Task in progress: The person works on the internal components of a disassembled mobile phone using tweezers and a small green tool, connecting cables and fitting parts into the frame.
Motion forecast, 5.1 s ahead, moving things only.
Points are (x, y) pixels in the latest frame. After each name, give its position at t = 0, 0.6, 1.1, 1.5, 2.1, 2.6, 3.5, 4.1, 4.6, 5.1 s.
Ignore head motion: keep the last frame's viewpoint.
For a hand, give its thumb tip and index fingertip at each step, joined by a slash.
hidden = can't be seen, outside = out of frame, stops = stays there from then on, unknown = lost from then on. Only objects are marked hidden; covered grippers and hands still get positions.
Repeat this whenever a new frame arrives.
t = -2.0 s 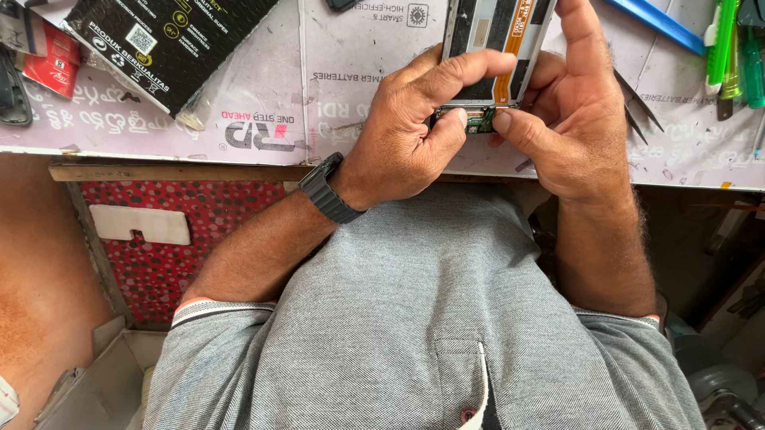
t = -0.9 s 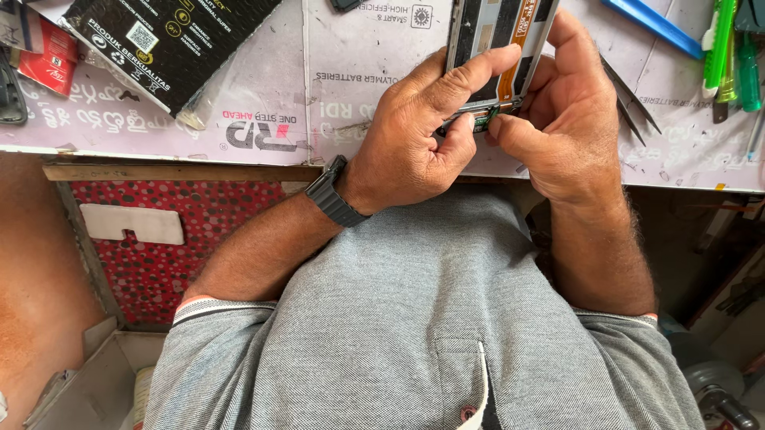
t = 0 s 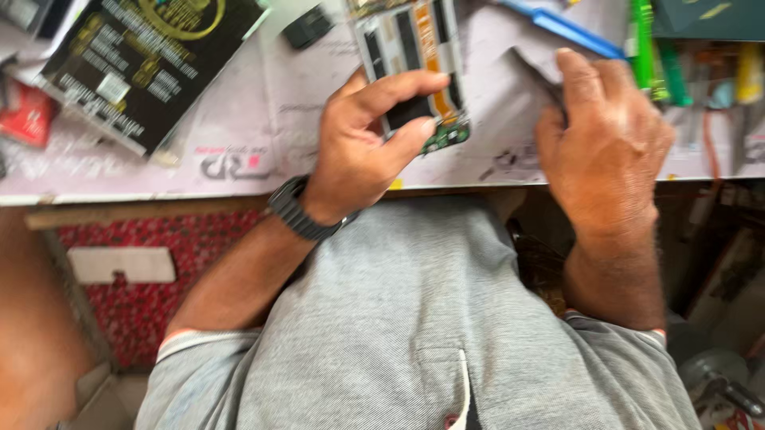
disassembled mobile phone: (409, 45) (401, 50) (399, 45) (401, 46) (401, 48) (401, 48) (396, 48) stops
metal tweezers: (550, 87) (561, 136) (568, 140) (550, 136) (537, 127) (541, 132) (552, 117) (546, 144) (506, 180) (486, 187)
right hand: (560, 104)/(569, 58) (530, 122)/(550, 115) (531, 143)/(545, 118) (522, 135)/(532, 127) (509, 124)/(520, 125) (513, 126)/(525, 131) (531, 117)/(537, 117) (522, 135)/(538, 130) (481, 165)/(506, 162) (469, 170)/(484, 176)

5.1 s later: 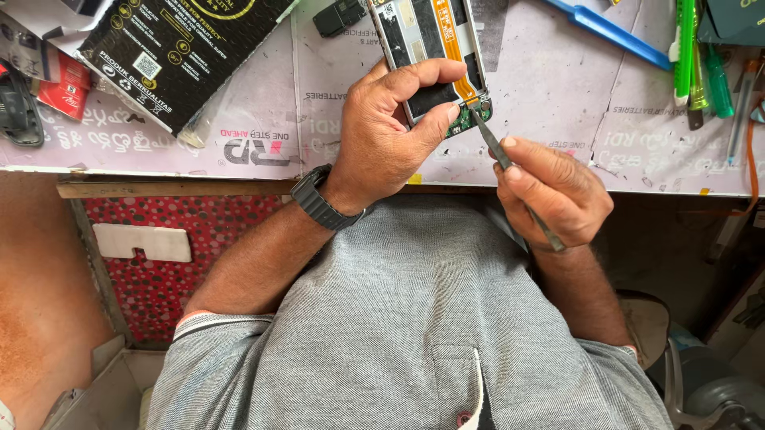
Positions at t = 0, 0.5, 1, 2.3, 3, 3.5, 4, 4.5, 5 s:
metal tweezers: (516, 179) (504, 169) (599, 151) (535, 69) stops
green utility knife: (684, 47) (684, 47) (684, 47) (744, 7) (524, 159) (527, 154) (528, 154) (532, 150) (529, 158)
left hand: (454, 109)/(459, 71) (453, 107)/(458, 66) (449, 103)/(453, 65) (465, 116)/(473, 79) (451, 107)/(457, 69) stops
right hand: (497, 162)/(514, 168) (489, 167)/(500, 176) (562, 148)/(601, 115) (731, 29)/(732, 22) (532, 165)/(540, 156) (539, 156)/(532, 151) (534, 157)/(532, 154) (534, 151)/(535, 151) (532, 163)/(544, 153)

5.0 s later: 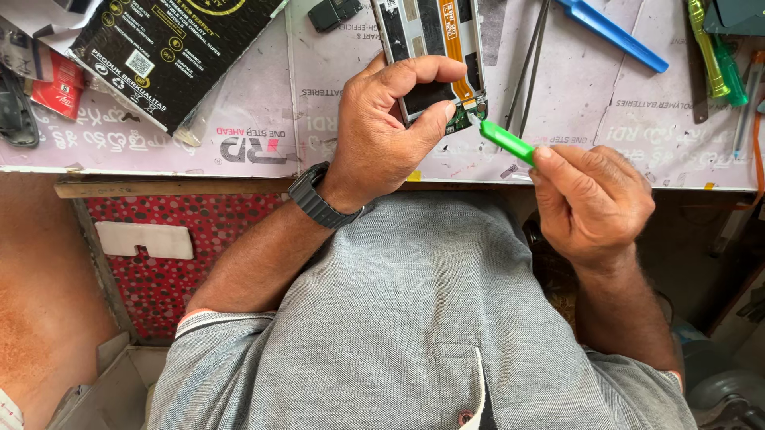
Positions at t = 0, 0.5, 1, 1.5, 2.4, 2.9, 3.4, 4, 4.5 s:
disassembled mobile phone: (427, 31) (425, 34) (432, 36) (423, 32) (428, 31) (435, 20) (435, 10) (429, 20) (425, 30)
green utility knife: (528, 153) (527, 143) (512, 167) (523, 158) (560, 163) (500, 133) (495, 114) (550, 133) (595, 90)
left hand: (449, 106)/(458, 70) (450, 108)/(458, 72) (438, 99)/(460, 67) (440, 108)/(458, 65) (448, 104)/(461, 61) (442, 106)/(468, 51) (444, 125)/(482, 54) (450, 120)/(474, 56) (451, 106)/(462, 61)
right hand: (532, 159)/(544, 148) (529, 151)/(543, 142) (478, 138)/(499, 127) (522, 164)/(533, 148) (556, 169)/(573, 153) (471, 104)/(493, 96) (483, 92)/(502, 95) (524, 121)/(548, 115) (541, 116)/(602, 60)

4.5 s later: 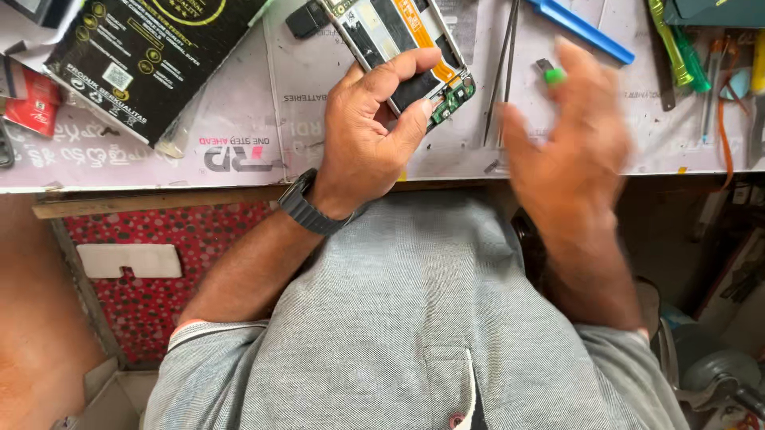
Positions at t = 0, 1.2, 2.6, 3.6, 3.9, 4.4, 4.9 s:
disassembled mobile phone: (396, 33) (377, 35) (386, 30) (385, 34) (389, 39) (397, 45) (400, 46)
metal tweezers: (502, 67) (511, 166) (553, 154) (535, 173) (578, 153) (550, 155) (578, 143)
green utility knife: (559, 84) (566, 117) stops
left hand: (426, 107)/(433, 62) (421, 109)/(425, 60) (422, 109)/(429, 62) (418, 113)/(428, 66) (416, 115)/(426, 71) (412, 121)/(429, 83) (411, 121)/(431, 81)
right hand: (514, 112)/(565, 56) (479, 138)/(507, 137) (520, 126)/(549, 129) (501, 156)/(542, 147) (540, 144)/(578, 131) (513, 139)/(547, 133) (547, 130)/(571, 127)

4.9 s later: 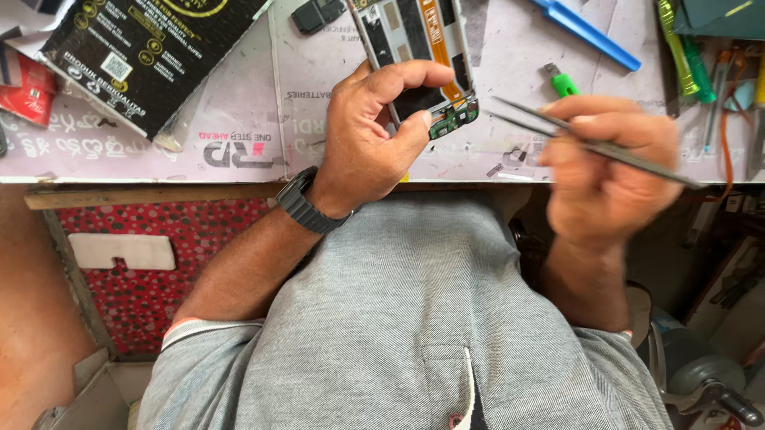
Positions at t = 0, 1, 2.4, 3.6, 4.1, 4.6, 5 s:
disassembled mobile phone: (412, 36) (414, 35) (416, 45) (424, 47) (430, 47) stops
metal tweezers: (594, 145) (490, 46) stops
left hand: (421, 115)/(444, 74) (416, 117)/(440, 81) (436, 125)/(430, 101) (445, 119)/(439, 100) (447, 121)/(441, 102) (449, 127)/(444, 107) (449, 121)/(451, 97)
right hand: (562, 129)/(588, 127) (479, 119)/(494, 85) (476, 122)/(495, 128) (469, 124)/(486, 66) (462, 122)/(483, 70) (465, 122)/(479, 71) (467, 126)/(477, 72)

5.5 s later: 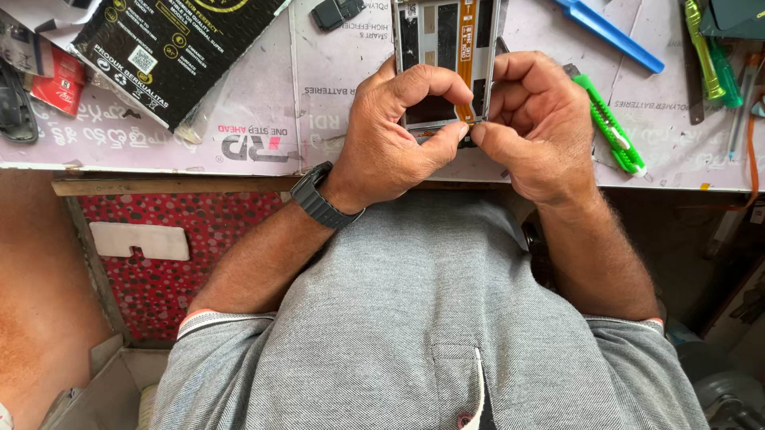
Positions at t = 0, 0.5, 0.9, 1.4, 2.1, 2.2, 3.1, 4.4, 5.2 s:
disassembled mobile phone: (446, 41) (449, 39) (455, 46) (453, 47) (455, 49) (452, 48) (457, 46) (454, 28) (454, 37)
right hand: (479, 126)/(486, 70) (476, 128)/(489, 85) (481, 129)/(495, 83) (475, 130)/(488, 88) (476, 128)/(485, 85) (477, 129)/(487, 88) (476, 133)/(485, 93) (476, 133)/(475, 87) (477, 136)/(474, 88)

